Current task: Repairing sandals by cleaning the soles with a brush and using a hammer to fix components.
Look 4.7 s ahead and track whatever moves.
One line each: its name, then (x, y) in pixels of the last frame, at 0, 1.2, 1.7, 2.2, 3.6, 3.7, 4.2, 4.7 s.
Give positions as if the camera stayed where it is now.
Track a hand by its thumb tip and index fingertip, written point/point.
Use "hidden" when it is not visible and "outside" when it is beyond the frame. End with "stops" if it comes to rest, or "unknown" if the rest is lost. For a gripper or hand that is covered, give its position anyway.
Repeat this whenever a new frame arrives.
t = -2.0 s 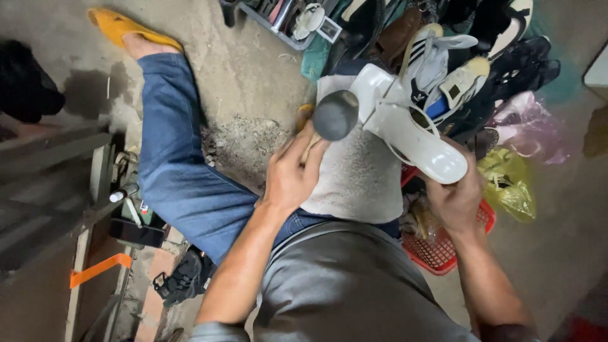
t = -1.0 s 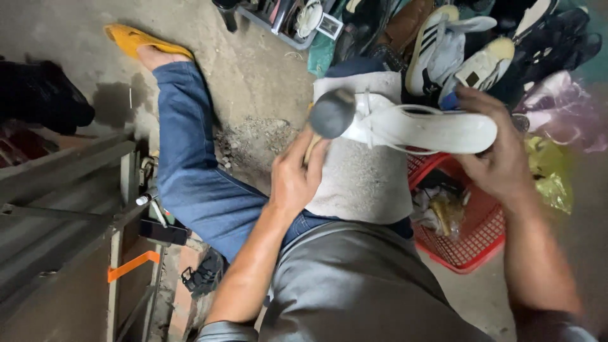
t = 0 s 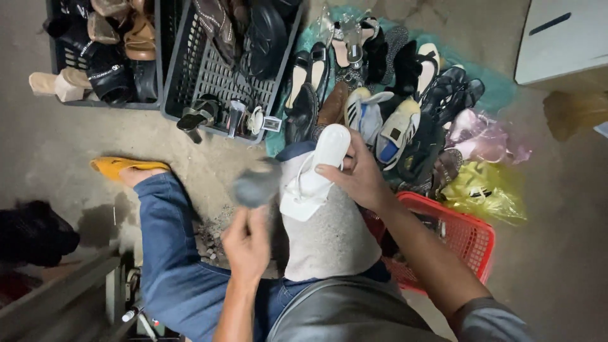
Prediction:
rubber mallet with wooden handle: (257, 193) (231, 202) (239, 205) (232, 224) stops
white strappy block-heel sandal: (315, 173) (308, 187) (321, 221) (324, 191) (293, 222) (293, 223) (298, 215) (322, 239)
yellow wooden shoe brush: hidden hidden hidden hidden (145, 335) (159, 304) (310, 265) (263, 245)
left hand: (263, 212)/(258, 201) (237, 218)/(238, 210) (255, 229)/(252, 229) (206, 249)/(190, 243) outside (187, 328)/(143, 314) (303, 286)/(294, 270) (276, 268)/(257, 253)
right hand: (315, 166)/(335, 129) (311, 195)/(325, 146) (319, 226)/(342, 180) (344, 182)/(345, 173) (320, 256)/(323, 199) (321, 258)/(324, 205) (337, 257)/(337, 210) (343, 271)/(351, 228)

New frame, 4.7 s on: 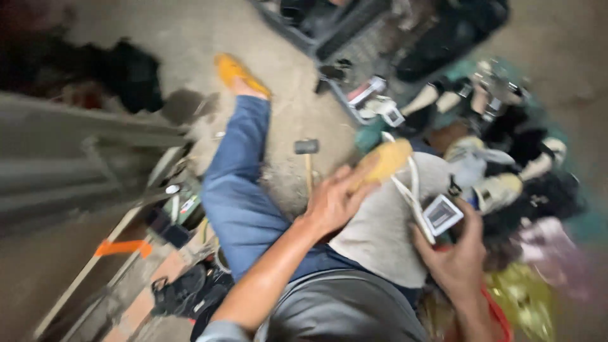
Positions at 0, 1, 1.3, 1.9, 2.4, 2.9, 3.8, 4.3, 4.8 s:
white strappy block-heel sandal: (421, 195) (444, 194) (442, 192) (437, 187) (440, 182) (440, 182) (438, 180) (435, 178) (448, 178)
yellow wooden shoe brush: (384, 162) (378, 162) (389, 174) (425, 211) (427, 219) (415, 207) (416, 194) (417, 196) (396, 192)
left hand: (374, 188)/(376, 164) (376, 178)/(375, 154) (386, 194)/(386, 171) (409, 221)/(420, 201) (412, 231)/(420, 215) (405, 225)/(414, 200) (408, 210)/(414, 182) (401, 216)/(409, 189) (391, 215)/(398, 187)
right hand: (418, 231)/(459, 199) (442, 226)/(462, 207) (441, 222)/(461, 204) (432, 228)/(459, 205) (423, 228)/(447, 204) (428, 221)/(444, 200) (427, 220)/(442, 202) (427, 216)/(447, 200) (430, 212)/(452, 200)

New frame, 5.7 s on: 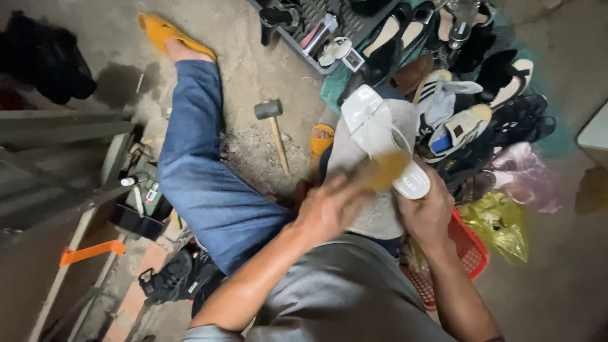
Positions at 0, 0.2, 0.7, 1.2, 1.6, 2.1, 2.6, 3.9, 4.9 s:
white strappy block-heel sandal: (384, 141) (397, 129) (381, 1) (357, 15) stops
white strappy block-heel sandal: (340, 53) (340, 53) (340, 53) (340, 53) (340, 53) (340, 53) (330, 46) hidden (360, 80)
yellow wooden shoe brush: (382, 172) (366, 184) (194, 176) (181, 163) (182, 158) (188, 161) (194, 166) (222, 226) hidden
black high-heeled shoe with pink sole: (319, 34) (319, 34) (319, 34) (319, 34) (319, 34) (309, 27) (288, 15) stops
left hand: (370, 196)/(372, 180) (348, 208)/(350, 196) (206, 190)/(186, 176) (194, 177)/(172, 164) (194, 173)/(172, 159) (201, 175)/(179, 163) (206, 180)/(183, 168) (222, 236)/(230, 237) (212, 110)/(208, 102)
right hand: (397, 180)/(411, 158) (405, 173)/(420, 154) (386, 22)/(406, 6) (354, 22)/(374, 11) (352, 17)/outside (322, 28)/(312, 2) (306, 25)/outside unknown

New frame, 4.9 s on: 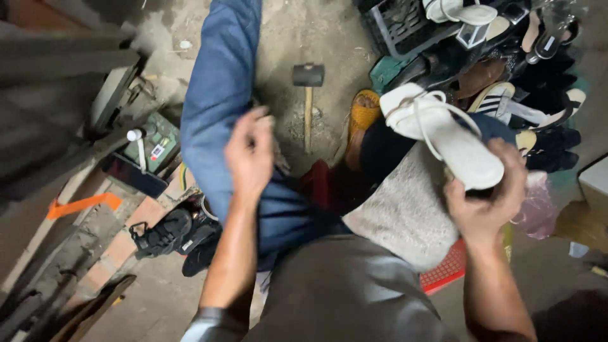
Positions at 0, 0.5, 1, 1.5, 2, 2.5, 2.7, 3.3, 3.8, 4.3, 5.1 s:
rubber mallet with wooden handle: (308, 92) (297, 94) (298, 71) (391, 223) (439, 220) (407, 263) (446, 241) (421, 246) (399, 197) (373, 235) (414, 205)
white strappy block-heel sandal: (442, 135) (444, 164) (435, 135) (432, 188) (450, 190) (453, 178) (452, 176) (450, 201) (447, 209) (430, 216) (426, 207)
left hand: (263, 125)/(260, 111) (308, 113)/(298, 108) (300, 101)/(293, 90) (369, 240)/(372, 239) (417, 246)/(426, 231) (411, 260)/(415, 249) (422, 263)/(431, 239) (420, 261)/(411, 259) (390, 228)/(380, 237) (375, 253)/(371, 237) (395, 235)/(394, 219)
right hand: (453, 168)/(497, 142) (454, 182)/(501, 155) (472, 166)/(502, 129) (512, 242)/(458, 222) (466, 246)/(500, 234) (467, 241)/(502, 230) (466, 239)/(499, 229) (484, 260)/(507, 248) (480, 262)/(511, 255) (476, 277)/(493, 262) (480, 258)/(495, 239)

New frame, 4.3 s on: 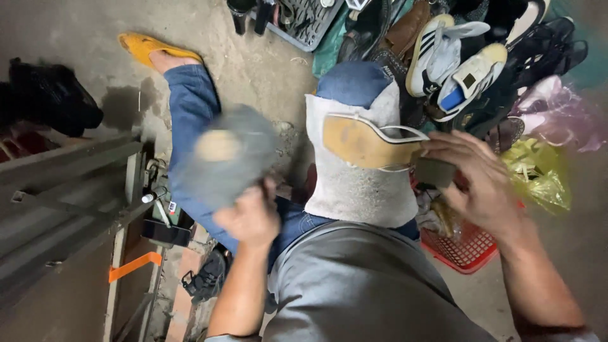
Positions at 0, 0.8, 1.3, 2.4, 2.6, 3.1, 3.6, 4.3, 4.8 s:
rubber mallet with wooden handle: (228, 161) (288, 131) (320, 140) (319, 149) (328, 157) (325, 163) (294, 180) (326, 159) (328, 138)
white strappy block-heel sandal: (382, 147) (352, 138) (346, 142) (308, 113) (310, 116) (313, 110) (316, 112) (360, 80) (358, 87)
left hand: (257, 181)/(246, 168) (290, 164)/(285, 152) (309, 170)/(300, 155) (304, 180)/(304, 166) (318, 185)/(317, 169) (304, 199)/(308, 201) (304, 190)/(301, 204) (314, 175)/(320, 161) (321, 164)/(316, 153)
right hand: (436, 183)/(434, 158) (411, 158)/(393, 128) (383, 161)/(370, 131) (358, 135)/(353, 120) (356, 130)/(348, 115) (351, 136)/(357, 120) (354, 136)/(359, 120) (375, 141)/(404, 119) (371, 142)/(398, 121)

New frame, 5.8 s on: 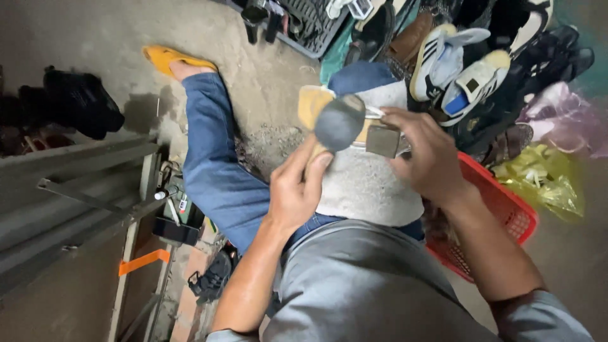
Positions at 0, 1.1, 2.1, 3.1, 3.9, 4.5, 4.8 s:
rubber mallet with wooden handle: (335, 129) (283, 122) (272, 117) (272, 107) stops
white strappy block-heel sandal: (353, 123) (387, 128) (338, 95) hidden (360, 95) (380, 87) (383, 84)
yellow wooden shoe brush: hidden hidden hidden (238, 244) (216, 220) (342, 105) (358, 74)
left hand: (325, 160)/(325, 149) (289, 153)/(296, 167) (270, 137)/(259, 119) (216, 231)/(210, 229) (230, 218)/(211, 223) (324, 133)/(307, 98) (337, 99)/(336, 65)
right hand: (387, 146)/(389, 121) (401, 158)/(423, 140) (357, 130)/(360, 105) (396, 97)/(405, 103) (429, 82)/(395, 112) (455, 93)/(404, 104) (428, 130)/(449, 80)

